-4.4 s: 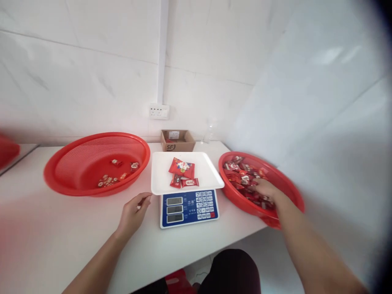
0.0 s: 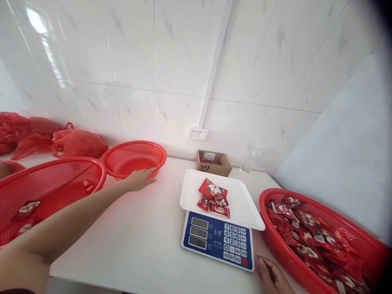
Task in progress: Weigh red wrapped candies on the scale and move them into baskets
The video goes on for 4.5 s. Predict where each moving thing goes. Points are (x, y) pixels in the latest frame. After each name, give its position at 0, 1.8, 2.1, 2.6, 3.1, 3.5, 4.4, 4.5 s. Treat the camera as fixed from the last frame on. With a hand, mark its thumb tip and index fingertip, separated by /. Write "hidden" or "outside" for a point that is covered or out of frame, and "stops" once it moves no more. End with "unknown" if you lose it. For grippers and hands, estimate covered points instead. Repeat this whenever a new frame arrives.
round red plastic basket: (134, 160) (147, 177) stops
large red cartoon-printed packet: (213, 189) (213, 189) (220, 191) (213, 189) (215, 193) (211, 200) (152, 180) (152, 180)
small red wrapped candy: (204, 203) (172, 182) (168, 180) stops
red candy with white label: (219, 210) (219, 210) (219, 210) (237, 210) (240, 210) hidden hidden hidden
left hand: (156, 178)/(155, 169) (190, 171)/(184, 168) (231, 203)/(225, 185) (241, 212)/(235, 199) (245, 215)/(235, 197) (216, 193)/(222, 181) (161, 195)/(168, 188) (166, 198)/(171, 188)

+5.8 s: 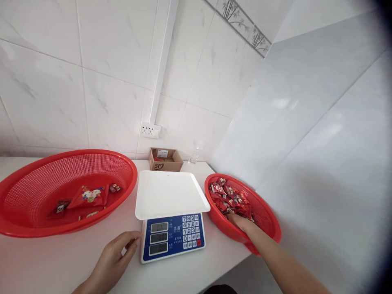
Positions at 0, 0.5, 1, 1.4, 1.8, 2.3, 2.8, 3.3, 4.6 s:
maroon candy with white picture: hidden (239, 204) (234, 181) (172, 190) (154, 195) (154, 195) (154, 195) (154, 195) (172, 209)
maroon candy with round white logo: hidden hidden (237, 184) (180, 186) (173, 187) (165, 189) stops
small orange-red wrapped candy: hidden hidden hidden (177, 203) (173, 202) (173, 202) (173, 202) (173, 202) (170, 198)

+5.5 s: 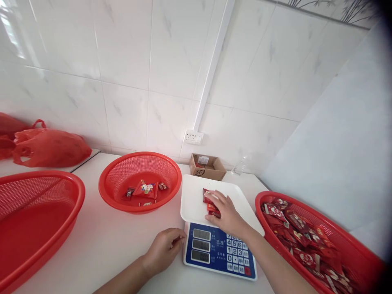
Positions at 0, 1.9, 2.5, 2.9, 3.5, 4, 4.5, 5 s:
orange-red candy with white lettering: hidden hidden (311, 231) (213, 205) (208, 208) (202, 207) stops
right hand: (206, 215)/(205, 194) (304, 251)/(307, 256) (303, 228)/(302, 230) (217, 205)/(216, 203) (212, 207)/(210, 206) (198, 210)/(197, 196) (221, 205)/(217, 196) (279, 268)/(272, 267)

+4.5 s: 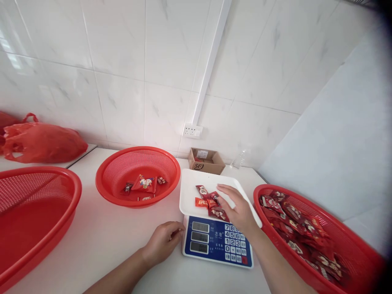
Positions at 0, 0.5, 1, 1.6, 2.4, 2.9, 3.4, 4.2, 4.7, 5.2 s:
left hand: (180, 232)/(186, 234) (180, 229)/(184, 231) (187, 235)/(192, 233) (207, 222)/(211, 216) (211, 269)/(214, 272) (207, 264)/(211, 268) stops
right hand: (220, 199)/(216, 189) (275, 257)/(267, 256) (276, 262)/(267, 259) (274, 262)/(265, 258) (316, 241)/(312, 228) unknown

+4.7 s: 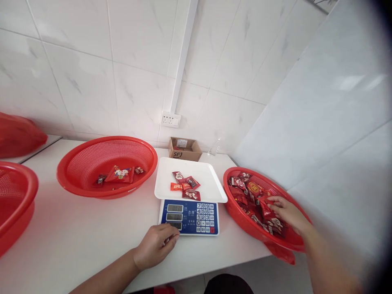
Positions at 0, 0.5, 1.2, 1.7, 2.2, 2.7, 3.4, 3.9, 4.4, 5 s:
red candy with dark center: (192, 182) (192, 182) (192, 182) (189, 172) (207, 180) hidden hidden hidden hidden hidden
long red wrapped candy: hidden hidden (198, 189) (200, 196) (200, 196) (226, 288) (244, 259) (267, 210) hidden hidden
red and white wrapped candy: hidden hidden hidden hidden hidden hidden hidden hidden (268, 208) (266, 187)

